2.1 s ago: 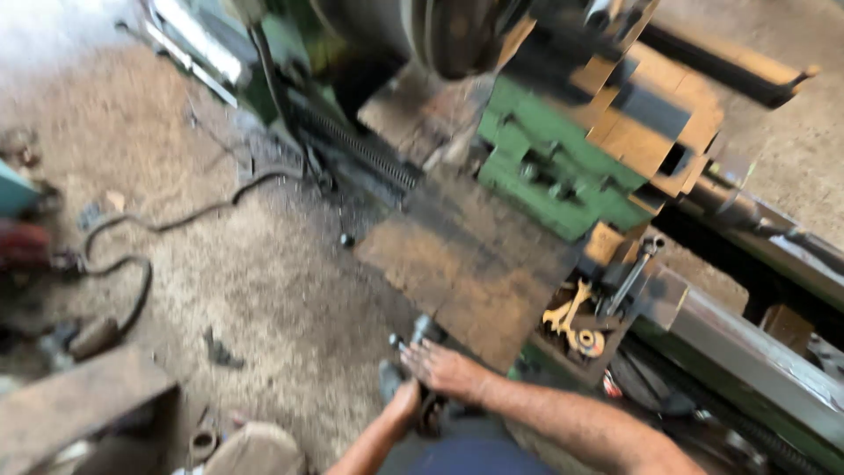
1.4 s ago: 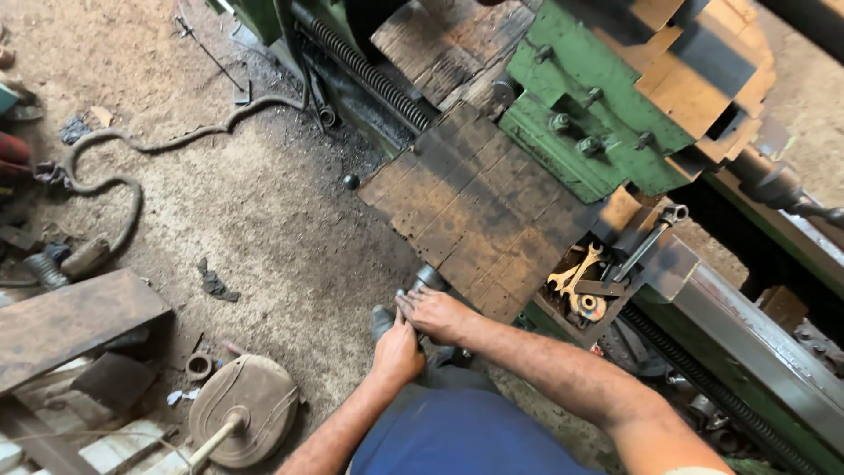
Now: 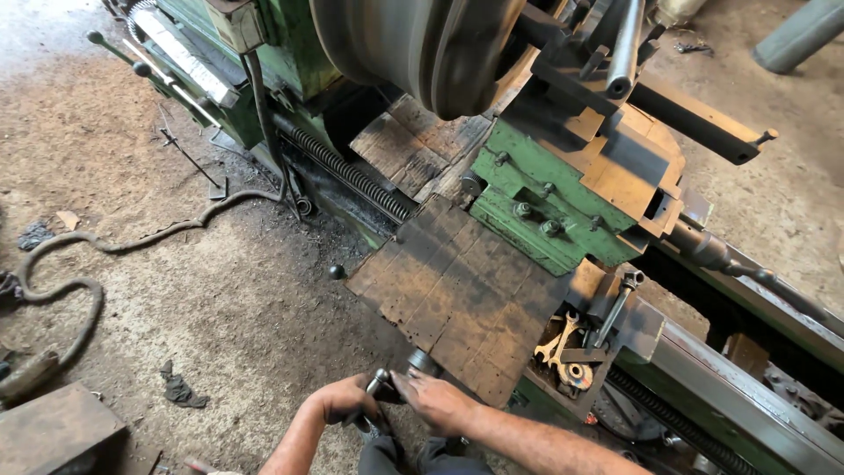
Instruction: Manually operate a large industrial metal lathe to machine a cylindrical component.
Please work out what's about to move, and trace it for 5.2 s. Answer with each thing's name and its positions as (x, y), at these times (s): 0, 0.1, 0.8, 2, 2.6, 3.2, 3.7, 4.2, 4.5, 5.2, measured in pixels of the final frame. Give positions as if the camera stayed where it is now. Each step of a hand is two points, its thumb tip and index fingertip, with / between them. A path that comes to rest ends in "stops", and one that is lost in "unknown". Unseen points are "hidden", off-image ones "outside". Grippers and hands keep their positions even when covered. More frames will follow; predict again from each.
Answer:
metal ball-ended crank handle: (385, 388) (381, 385) (374, 389) (393, 395) (396, 397) (404, 392) (402, 396) (400, 398) (405, 405) (387, 393)
left hand: (376, 414)/(388, 400) (373, 415)/(390, 401) (363, 410)/(388, 403) (399, 406)/(388, 383) (412, 408)/(407, 420) (424, 409)/(424, 408) (430, 413)/(428, 397) (414, 410)/(420, 433) (403, 400)/(416, 422) (382, 405)/(378, 400)
right hand: (423, 410)/(397, 372) (419, 411)/(394, 379) (417, 427)/(394, 396) (419, 410)/(412, 405) (392, 403)/(382, 393) (412, 408)/(383, 376) (424, 415)/(400, 394) (416, 410)/(395, 386) (410, 403)/(391, 377) (401, 399)/(398, 387)

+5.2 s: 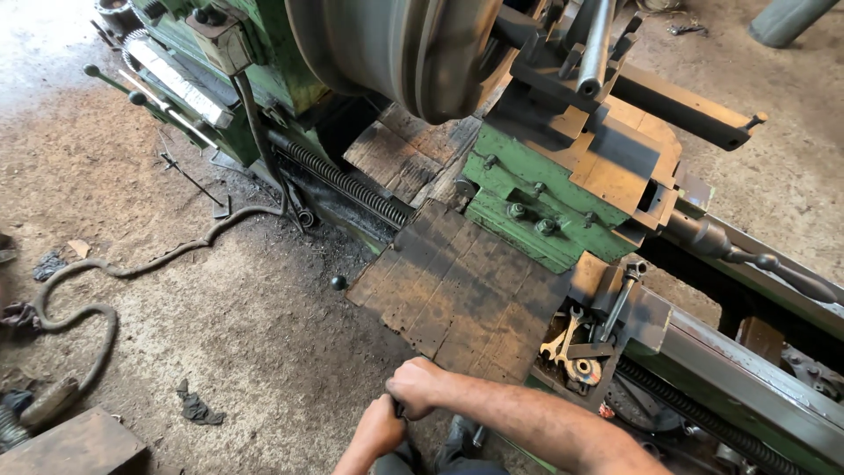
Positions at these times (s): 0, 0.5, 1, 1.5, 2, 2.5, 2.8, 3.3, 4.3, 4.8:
metal ball-ended crank handle: (402, 402) (394, 390) (386, 394) (386, 399) (401, 398) (406, 408) (407, 400) (413, 401) (416, 413) (403, 407)
left hand: (398, 415)/(394, 410) (390, 415)/(387, 410) (383, 417)/(401, 407) (385, 415)/(394, 413) (402, 406)/(400, 394) (416, 419)/(413, 414) (423, 414)/(423, 425) (429, 409)/(437, 409) (428, 428)/(407, 399) (400, 425)/(405, 413)
right hand: (416, 408)/(412, 397) (418, 402)/(393, 358) (436, 433)/(413, 404) (424, 430)/(399, 410) (422, 423)/(414, 413) (418, 415)/(414, 408) (409, 412)/(386, 382) (437, 425)/(413, 405) (431, 415)/(411, 391) (417, 410)/(412, 398)

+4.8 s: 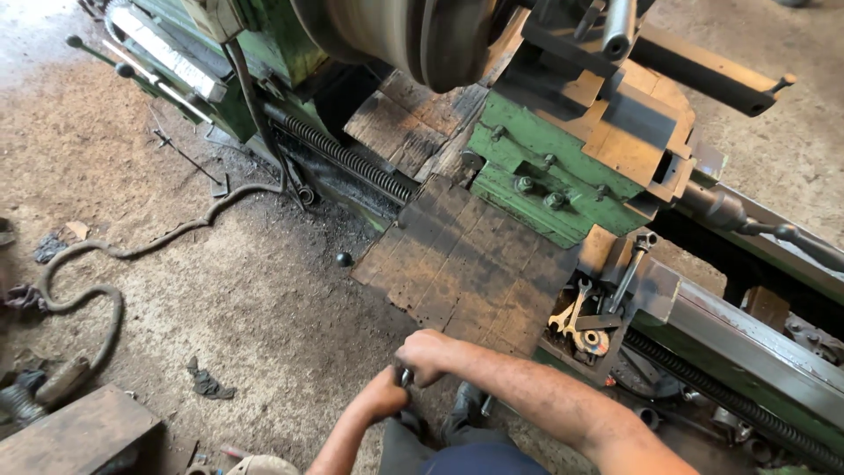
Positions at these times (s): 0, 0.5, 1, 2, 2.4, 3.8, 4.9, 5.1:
metal ball-ended crank handle: (406, 375) (401, 358) (390, 356) (396, 361) (402, 372) (414, 372) (419, 383) (410, 377)
left hand: (403, 392)/(408, 380) (399, 384)/(400, 378) (387, 379)/(406, 370) (398, 374)/(386, 342) (405, 380)/(390, 351) (434, 377)/(441, 376) (435, 402)/(409, 362) (415, 392)/(411, 378)
right hand: (420, 378)/(415, 367) (431, 367)/(401, 325) (437, 387)/(412, 361) (416, 383)/(406, 372) (431, 383)/(422, 379) (435, 389)/(409, 369) (438, 386)/(410, 356) (429, 381)/(411, 358)

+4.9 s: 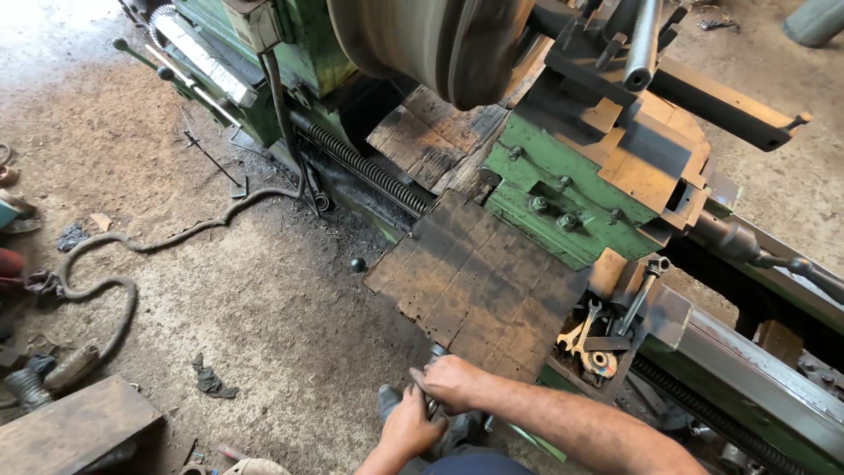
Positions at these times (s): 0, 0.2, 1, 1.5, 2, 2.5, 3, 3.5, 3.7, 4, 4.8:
metal ball-ended crank handle: (427, 398) (419, 392) (404, 376) (401, 374) (406, 377) (413, 379) (420, 389) (422, 384) (430, 387) (428, 382) (430, 374)
left hand: (442, 418)/(418, 378) (423, 408)/(420, 394) (406, 401)/(417, 389) (397, 395)/(419, 385) (406, 396)/(409, 390) (417, 390)/(407, 365) (430, 400)/(427, 401) (437, 397)/(435, 407) (445, 395)/(451, 412) (447, 394)/(459, 406) (437, 377)/(435, 377)
right hand: (447, 403)/(420, 370) (438, 397)/(421, 373) (447, 403)/(419, 367) (446, 411)/(423, 382) (437, 403)/(419, 385) (442, 404)/(432, 394) (432, 393)/(426, 385) (418, 387)/(392, 358) (435, 396)/(408, 367) (446, 404)/(422, 380) (445, 376)/(427, 353)

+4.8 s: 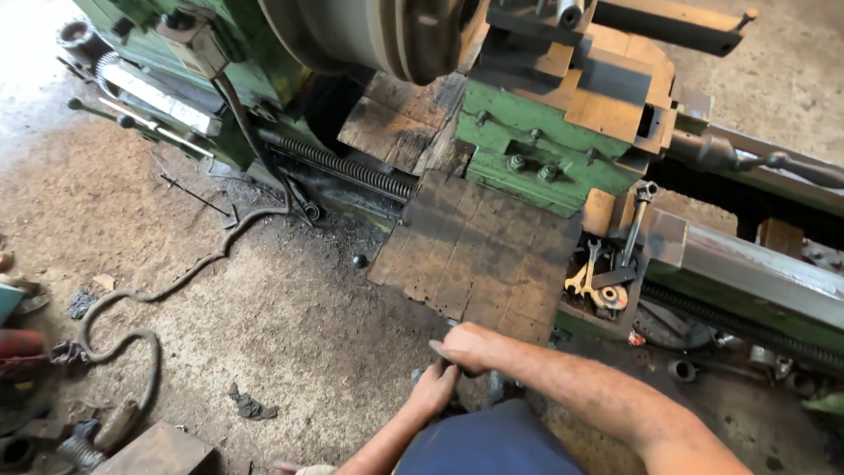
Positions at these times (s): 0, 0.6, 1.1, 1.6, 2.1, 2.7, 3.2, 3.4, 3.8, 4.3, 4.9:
metal ball-ended crank handle: (446, 362) (436, 369) (427, 367) (421, 365) (425, 365) (434, 364) (448, 383) (451, 380) (456, 379) (457, 378) (461, 388)
left hand: (452, 363)/(452, 363) (436, 380)/(434, 376) (433, 396)/(424, 384) (418, 388)/(428, 381) (420, 387)/(427, 384) (436, 375)/(421, 351) (456, 389)/(451, 379) (461, 393)/(459, 385) (469, 384)/(471, 385) (484, 388)/(493, 404) (455, 378)/(467, 403)
right hand: (460, 361)/(438, 342) (449, 372)/(435, 356) (469, 392)/(446, 368) (469, 393)/(446, 370) (466, 387)/(442, 371) (455, 382)/(446, 370) (466, 386)/(462, 383) (463, 384)/(457, 380) (457, 384)/(422, 356) (479, 397)/(449, 379) (467, 385)/(441, 364)

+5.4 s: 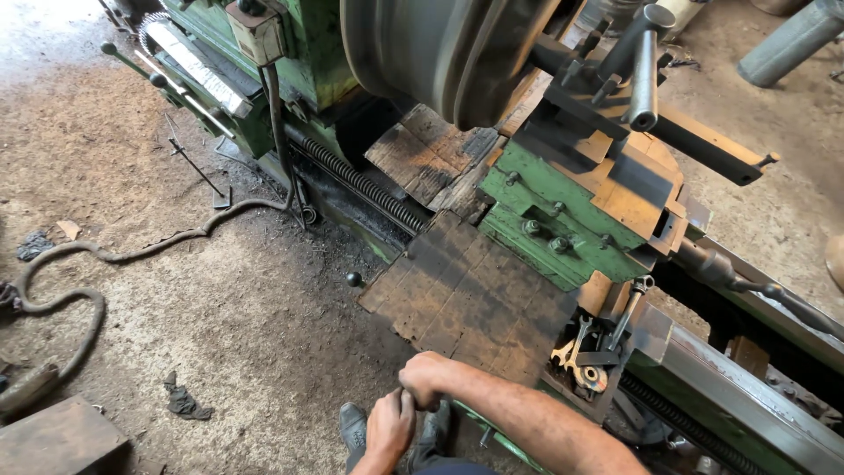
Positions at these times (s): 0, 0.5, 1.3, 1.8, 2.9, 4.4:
metal ball-ended crank handle: (409, 397) (405, 390) (407, 395) (416, 399) (427, 404) (406, 389)
left hand: (406, 391)/(404, 392) (411, 385)/(399, 396) (408, 387)/(398, 400) (413, 391)/(408, 392) (448, 415)/(461, 439) (404, 380)/(396, 395)
right hand: (427, 401)/(424, 394) (435, 414)/(414, 365) (442, 431)/(423, 406) (438, 421)/(431, 409) (438, 421)/(412, 403) (429, 403)/(405, 357)

